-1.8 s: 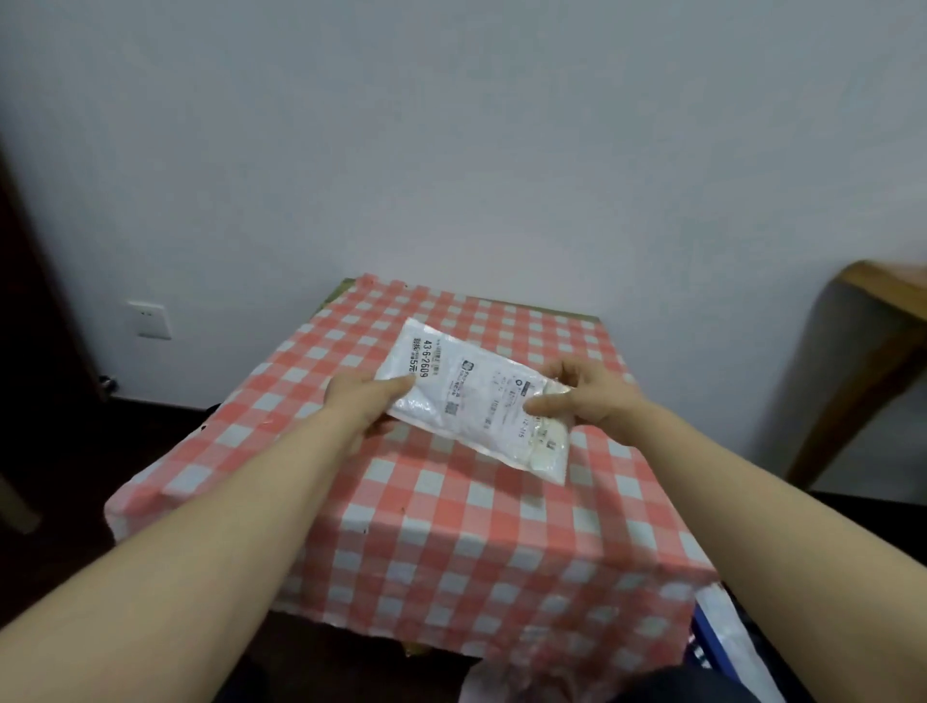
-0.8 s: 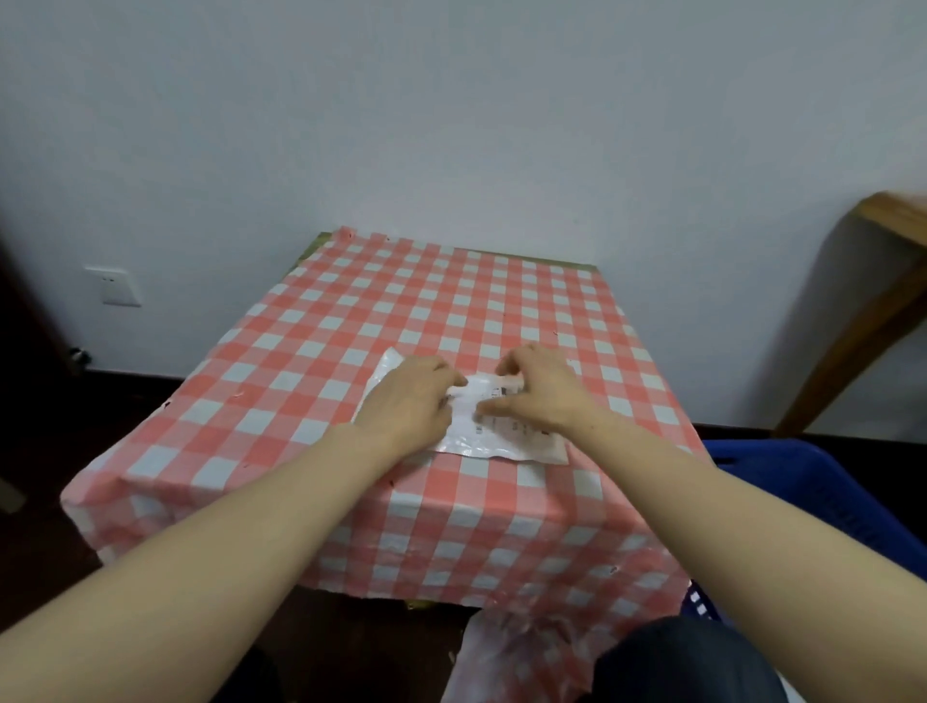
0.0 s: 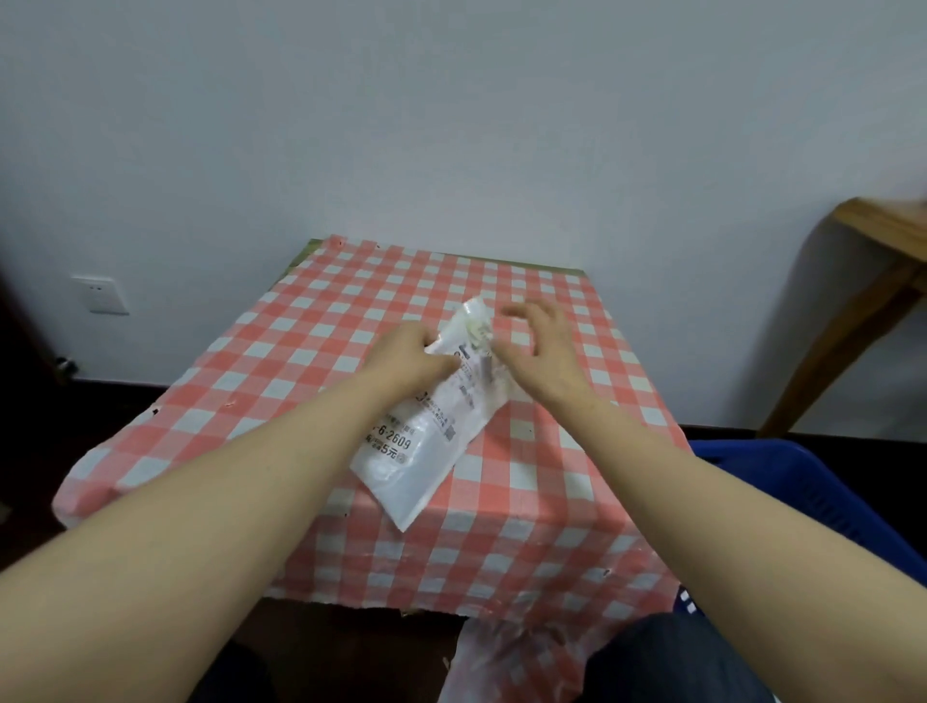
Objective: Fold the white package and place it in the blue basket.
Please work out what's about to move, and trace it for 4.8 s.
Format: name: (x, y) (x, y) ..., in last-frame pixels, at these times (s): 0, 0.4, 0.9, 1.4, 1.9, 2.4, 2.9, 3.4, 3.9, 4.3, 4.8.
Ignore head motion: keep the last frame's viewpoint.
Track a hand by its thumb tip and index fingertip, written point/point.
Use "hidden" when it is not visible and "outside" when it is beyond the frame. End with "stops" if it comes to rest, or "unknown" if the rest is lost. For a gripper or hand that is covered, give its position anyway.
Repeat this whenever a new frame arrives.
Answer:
white plastic mailer package: (439, 410) (426, 407) (432, 451) (447, 429) (454, 421) (455, 398) (462, 405) (463, 407) (458, 409) (459, 417) (443, 427)
left hand: (458, 357)/(452, 356) (441, 341)/(436, 346) (461, 398)/(443, 322) (431, 371)/(428, 373) (447, 358)/(442, 316) (430, 357)/(446, 325) (427, 342)/(409, 308) (432, 369)/(405, 325) (440, 392)/(437, 326) (446, 401)/(434, 341) (426, 374)/(423, 325)
right hand: (491, 339)/(492, 314) (467, 340)/(469, 335) (481, 361)/(479, 345) (465, 358)/(456, 346) (451, 365)/(466, 363) (452, 365)/(463, 336) (475, 384)/(471, 345) (486, 396)/(476, 359) (500, 356)/(496, 365) (467, 395)/(461, 345) (461, 373)/(453, 354)

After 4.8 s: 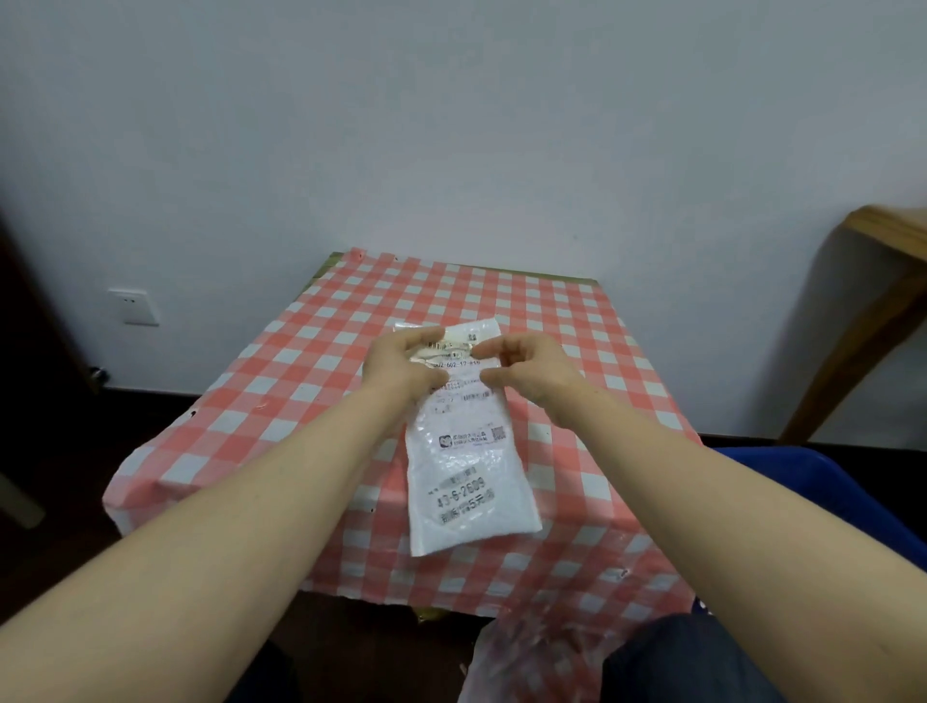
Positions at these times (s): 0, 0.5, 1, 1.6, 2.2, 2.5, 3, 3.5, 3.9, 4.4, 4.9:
white plastic mailer package: (463, 428) (466, 434) (451, 428) (452, 434) (447, 436) (456, 435) (446, 408) (429, 371) (439, 362) (443, 387) (472, 420)
left hand: (448, 376)/(444, 330) (447, 379)/(440, 341) (461, 437)/(454, 374) (441, 463)/(445, 418) (443, 424)/(455, 388) (453, 445)/(460, 388) (459, 348)/(458, 343) (467, 346)/(457, 364) (471, 365)/(465, 368) (486, 367)/(454, 372) (475, 376)/(461, 377)
right hand: (481, 376)/(473, 357) (479, 389)/(490, 368) (486, 429)/(469, 386) (456, 454)/(462, 414) (489, 389)/(487, 397) (489, 396)/(486, 395) (494, 342)/(485, 335) (494, 338)/(494, 345) (498, 358)/(493, 356) (515, 349)/(518, 364) (522, 349)/(526, 337)

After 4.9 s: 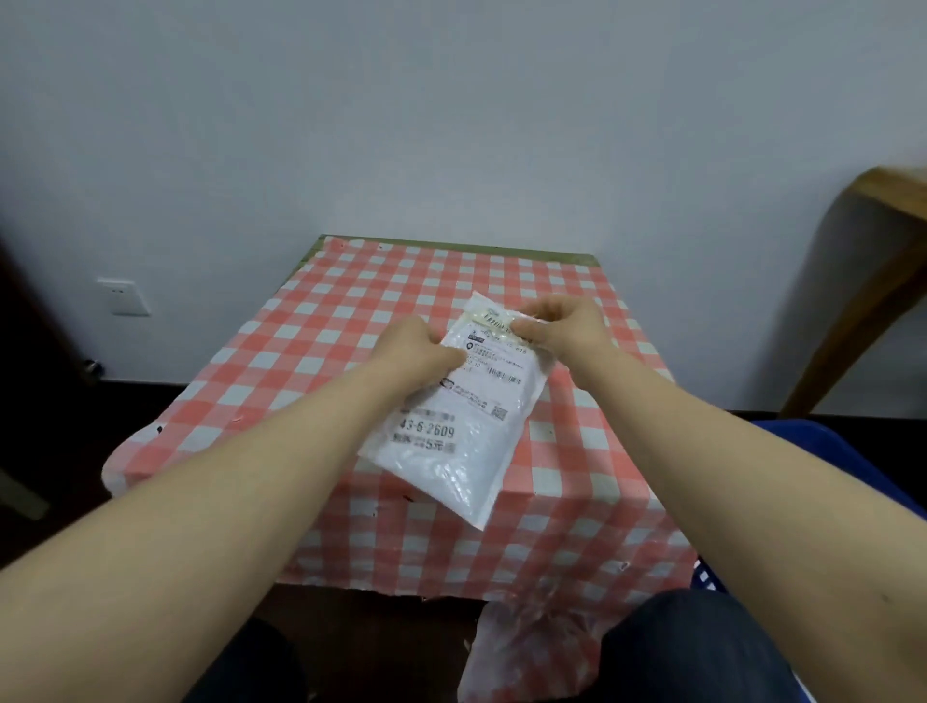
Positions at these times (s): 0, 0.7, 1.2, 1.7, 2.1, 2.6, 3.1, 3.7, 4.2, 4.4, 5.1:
white plastic mailer package: (463, 401) (465, 430) (465, 415) (480, 397) (480, 394) (479, 382) (473, 379) (454, 415) (437, 398) (433, 405) (432, 377)
left hand: (465, 356)/(451, 357) (480, 411)/(460, 373) (484, 408)/(450, 353) (472, 398)/(462, 365) (482, 394)/(467, 357) (478, 352)/(465, 366) (479, 361)/(464, 361) (485, 403)/(468, 396) (468, 367)/(453, 354) (450, 350)/(437, 326) (415, 293)/(415, 311)
right hand: (514, 326)/(518, 314) (473, 381)/(468, 355) (501, 358)/(497, 350) (492, 384)/(488, 359) (512, 387)/(509, 370) (498, 367)/(492, 343) (504, 358)/(492, 335) (505, 380)/(496, 356) (502, 369)/(502, 361) (496, 342)/(489, 335) (487, 337)/(486, 327)

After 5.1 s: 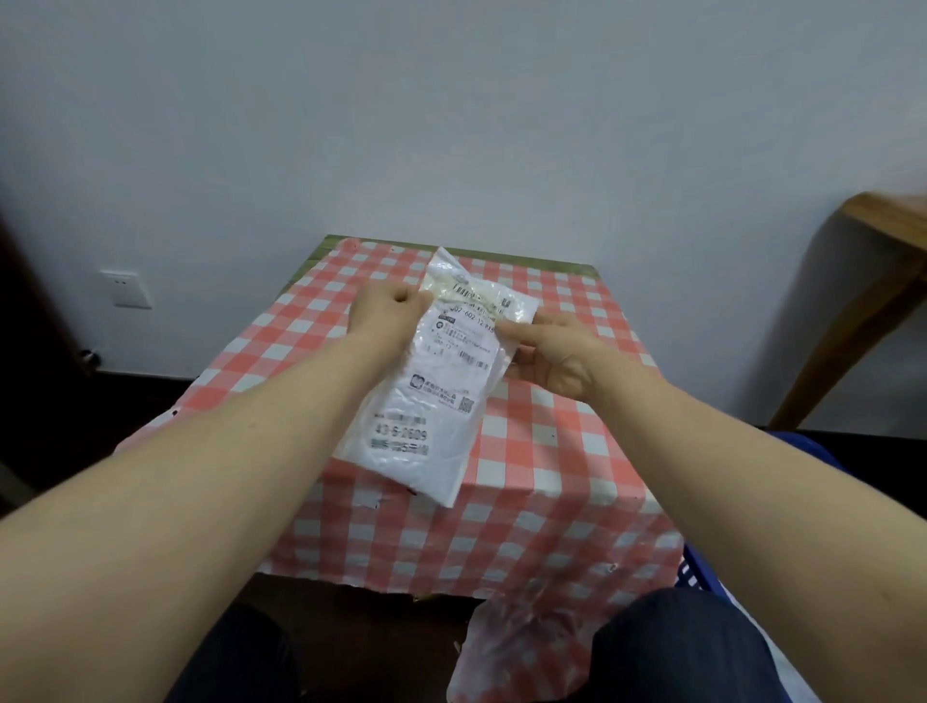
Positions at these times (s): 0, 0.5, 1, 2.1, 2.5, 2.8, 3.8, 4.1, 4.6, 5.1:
white plastic mailer package: (439, 374) (439, 391) (460, 423) (453, 388) (459, 380) (468, 379) (450, 400) (463, 401) (456, 402) (454, 404)
left hand: (426, 293)/(426, 310) (447, 349)/(436, 364) (441, 363)/(445, 384) (455, 360)/(447, 352) (449, 349)/(441, 324) (483, 363)/(448, 331) (467, 425)/(440, 395) (460, 402)/(451, 395) (423, 404)/(430, 410) (417, 394)/(436, 385)
right hand: (493, 338)/(493, 329) (496, 334)/(480, 339) (457, 399)/(465, 371) (462, 367)/(468, 357) (467, 345)/(495, 353) (493, 354)/(504, 369) (490, 376)/(488, 378) (489, 374)/(476, 367) (490, 391)/(502, 401) (498, 383)/(509, 390)

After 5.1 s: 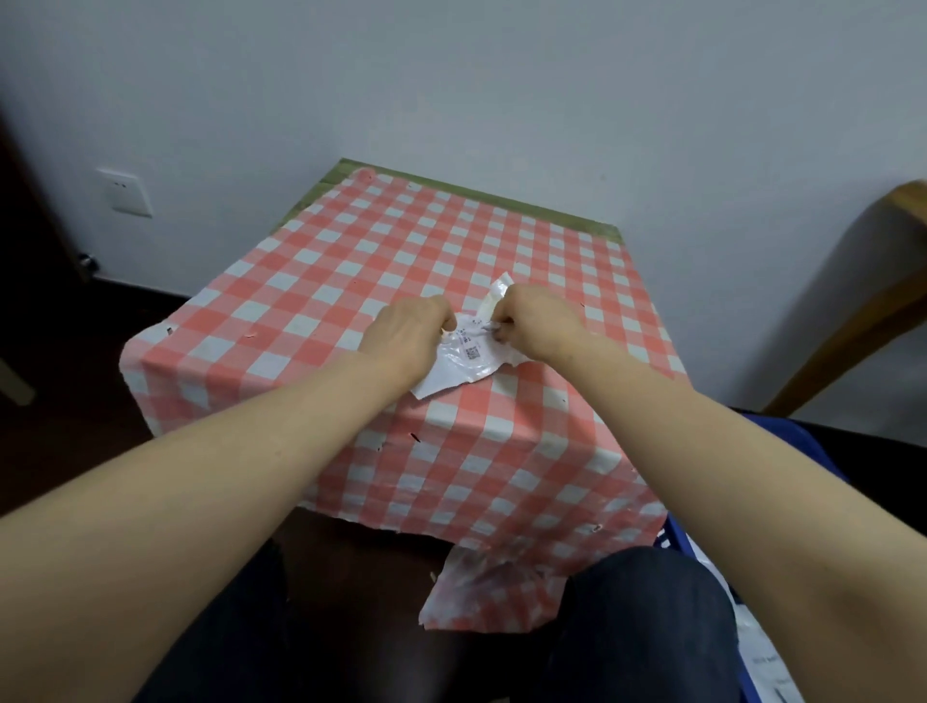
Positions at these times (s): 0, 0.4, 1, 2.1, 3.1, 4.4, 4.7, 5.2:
left hand: (426, 331)/(445, 324) (444, 351)/(430, 331) (433, 324)/(448, 310) (470, 381)/(466, 331) (469, 312)/(460, 278) (489, 296)/(491, 277) (474, 301)/(463, 271) (500, 310)/(479, 278)
right hand: (508, 331)/(520, 339) (502, 326)/(483, 301) (504, 306)/(482, 307) (475, 303)/(471, 275) (475, 295)/(479, 279) (458, 333)/(487, 320) (486, 296)/(491, 280) (501, 289)/(501, 283)

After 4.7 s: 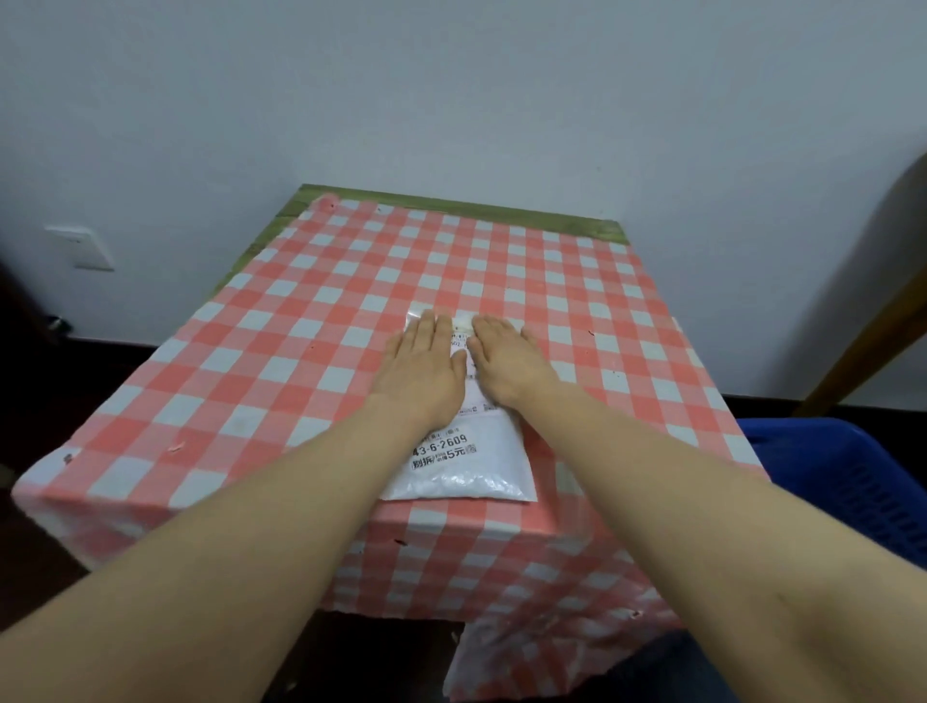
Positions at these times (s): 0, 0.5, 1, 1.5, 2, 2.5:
white plastic mailer package: (463, 403) (460, 399) (458, 398) (500, 379) (840, 480) outside
left hand: (457, 346)/(441, 309) (488, 361)/(459, 320) (509, 411)/(475, 361) (490, 332)/(407, 296) (796, 448)/(816, 436) outside
right hand: (472, 337)/(477, 313) (488, 327)/(490, 314) (507, 332)/(509, 333) (539, 335)/(580, 279) (885, 465)/(870, 446) outside

